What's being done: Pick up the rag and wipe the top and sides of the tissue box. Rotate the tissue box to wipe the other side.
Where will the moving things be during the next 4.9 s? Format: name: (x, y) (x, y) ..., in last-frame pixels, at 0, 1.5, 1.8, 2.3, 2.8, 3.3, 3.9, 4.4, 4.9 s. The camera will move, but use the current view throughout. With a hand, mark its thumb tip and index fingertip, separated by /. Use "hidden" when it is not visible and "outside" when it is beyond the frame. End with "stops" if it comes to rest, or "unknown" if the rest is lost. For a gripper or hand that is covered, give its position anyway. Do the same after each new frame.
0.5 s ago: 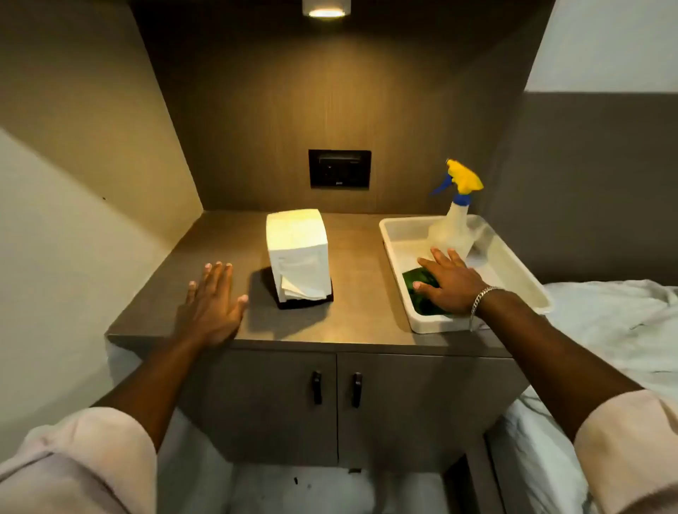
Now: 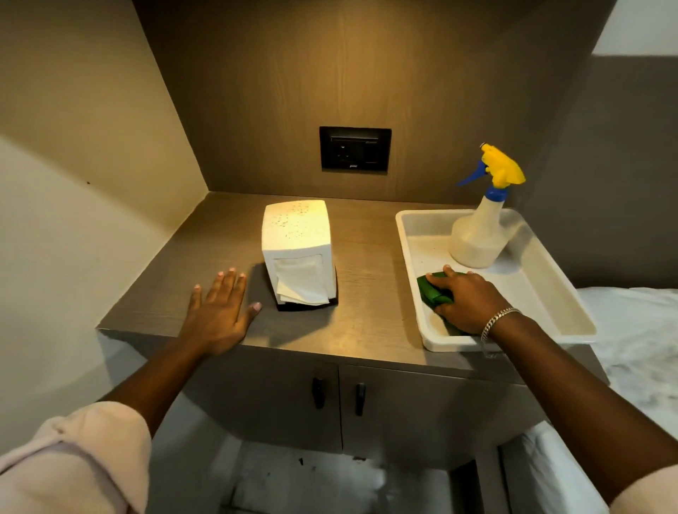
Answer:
green rag: (434, 294) (280, 218) (289, 216) (269, 214) (278, 199) (353, 249) (351, 293) (363, 270) (363, 274)
white tissue box: (300, 252) (297, 244) (296, 245) (290, 250) (287, 246) (298, 249) (315, 263) (317, 269) (316, 270)
left hand: (257, 304)/(241, 271) (275, 253)/(282, 195) (276, 256)/(281, 196) (275, 256)/(282, 196) (277, 255)/(281, 192) (302, 248)/(310, 176) (326, 232)/(344, 207) (322, 230)/(339, 205) (320, 230)/(336, 204)
right hand: (433, 307)/(426, 273) (281, 237)/(268, 217) (289, 230)/(278, 210) (278, 233)/(259, 202) (280, 212)/(271, 187) (344, 234)/(330, 214) (359, 276)/(369, 256) (370, 260)/(368, 238) (368, 272)/(368, 246)

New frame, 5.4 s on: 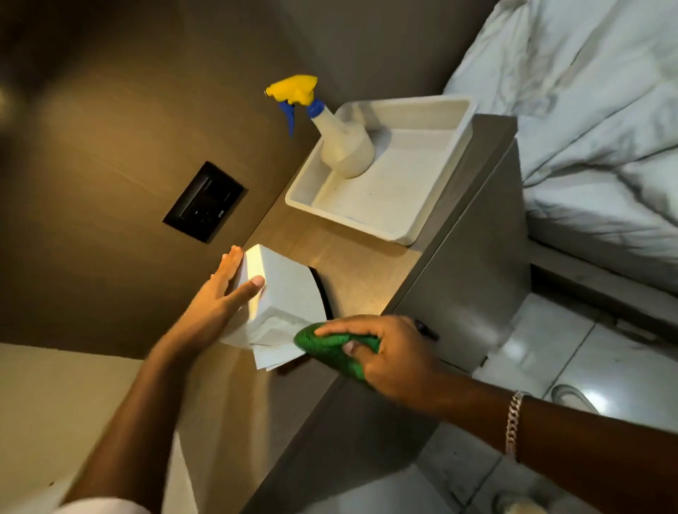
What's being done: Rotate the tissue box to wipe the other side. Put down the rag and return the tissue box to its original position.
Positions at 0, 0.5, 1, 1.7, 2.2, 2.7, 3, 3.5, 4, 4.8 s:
green rag: (334, 349) (375, 394) (343, 338) (291, 348) (261, 361) (254, 361) (207, 444) (329, 193) (364, 199) (347, 186)
white tissue box: (279, 300) (267, 310) (259, 321) (252, 332) (247, 329) (247, 328) (259, 329) (251, 329) (237, 314) (241, 317)
left hand: (263, 277)/(237, 242) (272, 270)/(213, 264) (252, 263)/(225, 306) (233, 301)/(242, 253) (233, 300)/(241, 254) (234, 297)/(241, 253) (235, 299)/(241, 254) (233, 301)/(225, 259) (290, 301)/(225, 301) (232, 326)/(234, 335)
right hand: (346, 345)/(319, 328) (376, 352)/(349, 334) (333, 304)/(311, 286) (305, 316)/(287, 296) (283, 340)/(263, 320) (278, 335)/(265, 309) (246, 425)/(220, 401) (334, 173)/(296, 159) (387, 230)/(345, 207) (198, 221)/(225, 279)

